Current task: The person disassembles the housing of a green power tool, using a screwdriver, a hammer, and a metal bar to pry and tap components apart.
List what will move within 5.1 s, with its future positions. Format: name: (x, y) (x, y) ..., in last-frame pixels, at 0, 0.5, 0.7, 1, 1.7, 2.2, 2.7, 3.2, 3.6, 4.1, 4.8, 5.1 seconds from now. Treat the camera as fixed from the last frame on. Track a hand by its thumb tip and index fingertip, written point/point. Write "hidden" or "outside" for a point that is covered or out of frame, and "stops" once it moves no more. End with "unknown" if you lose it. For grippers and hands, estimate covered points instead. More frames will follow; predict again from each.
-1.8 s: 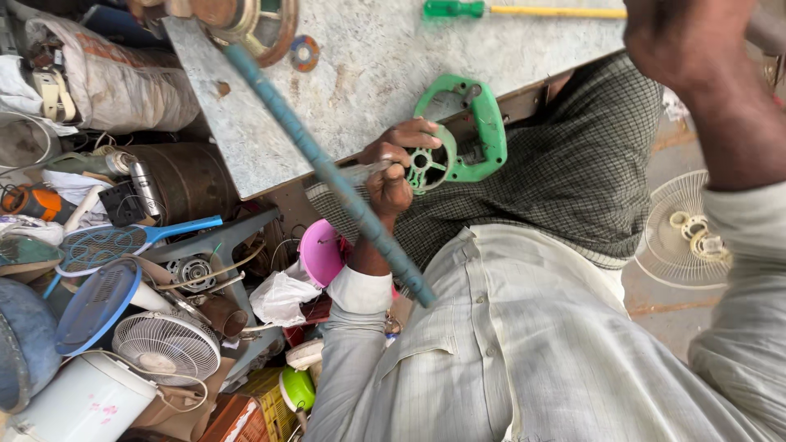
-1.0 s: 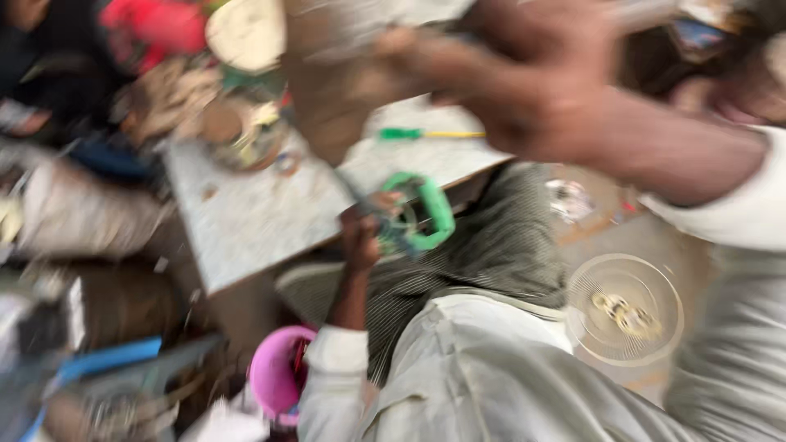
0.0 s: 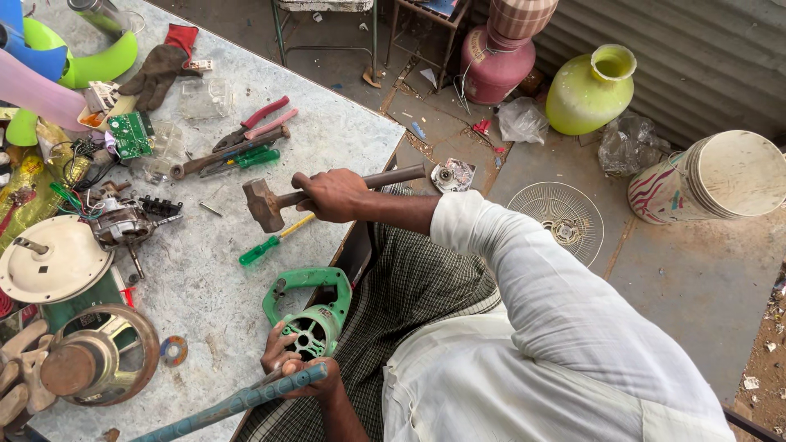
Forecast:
green power tool housing: (311, 317) (316, 317) (316, 315) (312, 316) (313, 285) (314, 287) (312, 289) (319, 298) (317, 306) (288, 290) (298, 290) (290, 288)
blue T-handle metal wrench: (246, 395) (269, 404) (263, 404) (241, 403) (253, 379) (250, 383) (253, 381) (264, 409) (278, 405) (246, 358) (245, 396) (239, 371)
left hand: (288, 364)/(300, 355) (299, 369)/(307, 357) (296, 368)/(306, 358) (290, 365)/(303, 360) (305, 350)/(297, 331) (328, 343)/(294, 318) (326, 340)/(301, 316) (326, 345)/(298, 325) (305, 341)/(278, 317) (285, 312)/(260, 294) (296, 311)/(267, 293) (308, 331)/(280, 307)
right hand: (297, 209)/(301, 187) (290, 213)/(293, 199) (290, 212)/(296, 199) (290, 214)/(289, 204) (293, 368)/(276, 360) (306, 372)/(285, 355) (307, 374)/(290, 360) (314, 387)/(293, 376) (306, 390)/(285, 385) (272, 376)/(259, 366) (276, 383)/(260, 370) (280, 364)/(274, 349)

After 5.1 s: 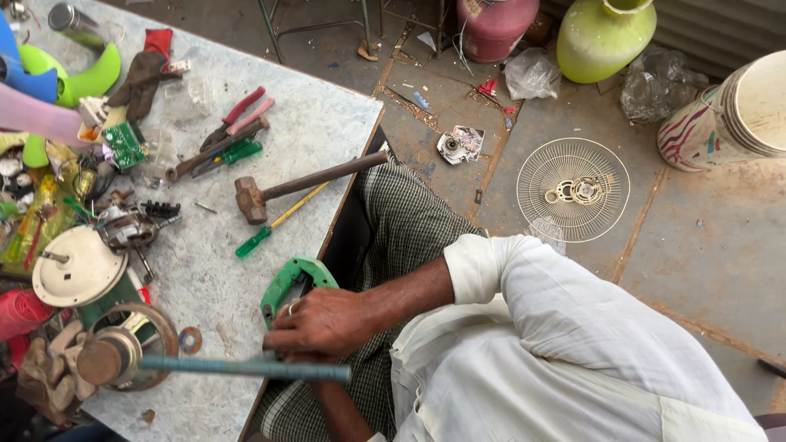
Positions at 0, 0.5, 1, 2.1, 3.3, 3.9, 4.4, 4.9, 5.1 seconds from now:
green power tool housing: (298, 287) (290, 320) (285, 323) (264, 317) (287, 311) (284, 315) (274, 312) (279, 315) (281, 314)
blue T-handle metal wrench: (248, 367) (325, 295) (327, 321) (310, 351) (255, 422) (225, 434) (246, 414) (269, 378) (276, 370)
rusty hammer: (295, 185) (295, 185) (295, 185) (295, 185) (295, 185) (295, 185) (295, 185) (356, 177) (331, 187)
left hand: (316, 328)/(290, 306) (343, 324)/(288, 316) (341, 327)/(285, 320) (323, 327)/(284, 317) (282, 338)/(288, 327) (273, 344)/(281, 334) (275, 342)/(282, 331) (280, 335)/(285, 321) (282, 334)/(289, 320)
right hand: (288, 360)/(281, 345) (312, 315)/(298, 305) (310, 325)/(294, 339) (289, 358)/(281, 342) (335, 342)/(293, 309) (329, 349)/(292, 307) (320, 257)/(300, 226) (305, 197)/(315, 195) (299, 203)/(308, 193)

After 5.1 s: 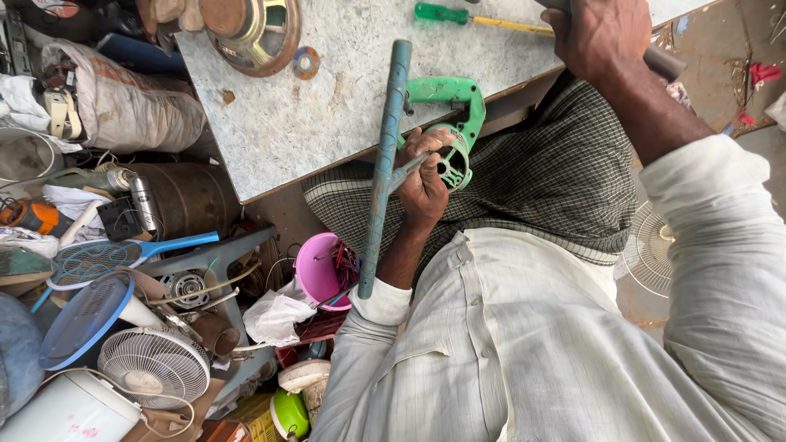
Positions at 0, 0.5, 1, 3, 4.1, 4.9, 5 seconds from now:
green power tool housing: (447, 133) (448, 128) (451, 135) (428, 127) (527, 54) (511, 65) (486, 79)
blue T-handle metal wrench: (395, 178) (389, 144) (382, 135) (235, 51) outside (388, 23) (388, 23)
rusty hammer: (620, 37) (632, 9) (437, 123) outside stops
left hand: (433, 154)/(444, 144) (434, 139)/(445, 129) (435, 142)/(445, 127) (320, 97)/(331, 70) (330, 63)/(340, 67) (428, 140)/(385, 68) (463, 169)/(414, 84)
right hand: (553, 16)/(575, 15) (647, 61)/outside (582, 154)/(500, 140) unknown

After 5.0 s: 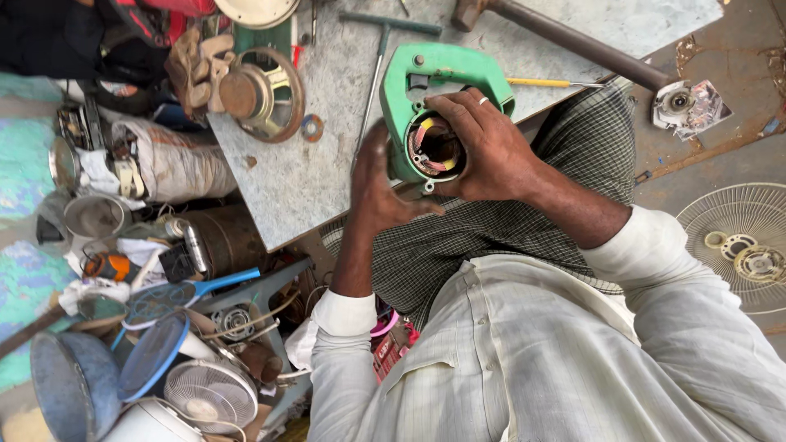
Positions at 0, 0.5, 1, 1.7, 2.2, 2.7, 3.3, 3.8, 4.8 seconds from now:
green power tool housing: (440, 118) (333, 187) (343, 184) (351, 156) (361, 151) (364, 151) (368, 154) (366, 154) (391, 152)
long yellow screwdriver with green handle: (521, 82) (521, 82) (489, 83) (511, 185) (505, 200) (503, 192) (508, 180) (501, 191) (525, 216)
left hand: (432, 195)/(382, 127) (364, 221)/(322, 196) (366, 217)/(326, 193) (374, 192)/(332, 165) (384, 193)/(338, 159) (385, 198)/(339, 161) (388, 202)/(347, 162) (386, 197)/(346, 163) (413, 195)/(377, 162)
right hand: (429, 184)/(432, 97) (483, 97)/(488, 83) (407, 94)/(434, 74) (578, 223)/(561, 192) (588, 229)/(550, 197) (591, 214)/(557, 188) (567, 194)/(538, 175) (579, 205)/(550, 185) (617, 248)/(596, 221)

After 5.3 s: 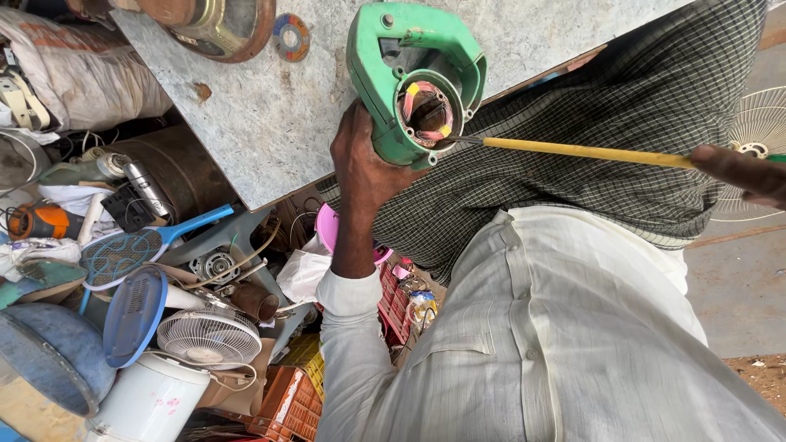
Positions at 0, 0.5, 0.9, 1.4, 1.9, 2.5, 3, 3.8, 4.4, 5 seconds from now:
green power tool housing: (416, 86) (416, 86) (421, 84) (421, 83) (417, 82) (408, 77) (400, 70) (382, 55) (396, 54) (407, 48)
long yellow screwdriver with green handle: (608, 153) (620, 158) (613, 161) (610, 171) (593, 190) (574, 185) (564, 171) (549, 150) (568, 140) (589, 88)
left hand: (436, 154)/(387, 97) (440, 149)/(389, 99) (443, 150)/(394, 97) (443, 151)/(394, 96) (445, 147)/(395, 98) (441, 140)/(385, 90) (436, 129)/(377, 83) (428, 111)/(364, 78) (429, 118)/(373, 73) (423, 91)/(351, 64)
right hand: (717, 212)/(697, 179) (717, 220)/(698, 186) (711, 227)/(692, 193) (707, 234)/(689, 200) (686, 256)/(665, 210) (664, 256)/(647, 211) (647, 241)/(635, 205) (623, 209)/(616, 178) (669, 200)/(647, 166) (686, 153)/(672, 115)

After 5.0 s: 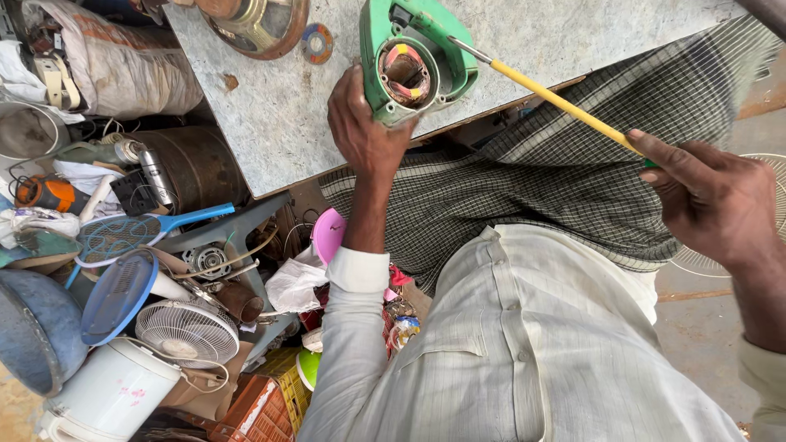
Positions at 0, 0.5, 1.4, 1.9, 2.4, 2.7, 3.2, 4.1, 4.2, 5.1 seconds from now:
green power tool housing: (413, 61) (438, 92) (442, 85) (443, 85) (440, 88) (441, 85) (441, 83) (444, 84) (444, 84) (438, 70)
long yellow screwdriver with green handle: (567, 107) (582, 124) (594, 113) (580, 137) (557, 152) (560, 157) (554, 165) (551, 176) (551, 178) (540, 143)
left hand: (424, 102)/(362, 68) (425, 128)/(403, 39) (425, 106)/(422, 14) (421, 110)/(440, 22) (436, 106)/(437, 26) (437, 104)/(430, 30) (434, 99)/(413, 34) (432, 91)/(409, 36) (433, 91)/(410, 36) (412, 71)/(375, 51)
right hand: (652, 170)/(637, 133) (649, 194)/(648, 160) (680, 171)/(660, 125) (658, 195)/(633, 157) (631, 207)/(606, 173) (630, 217)/(604, 176) (636, 223)/(610, 192) (619, 240)/(595, 200) (617, 242)/(592, 202) (596, 214)/(579, 183)

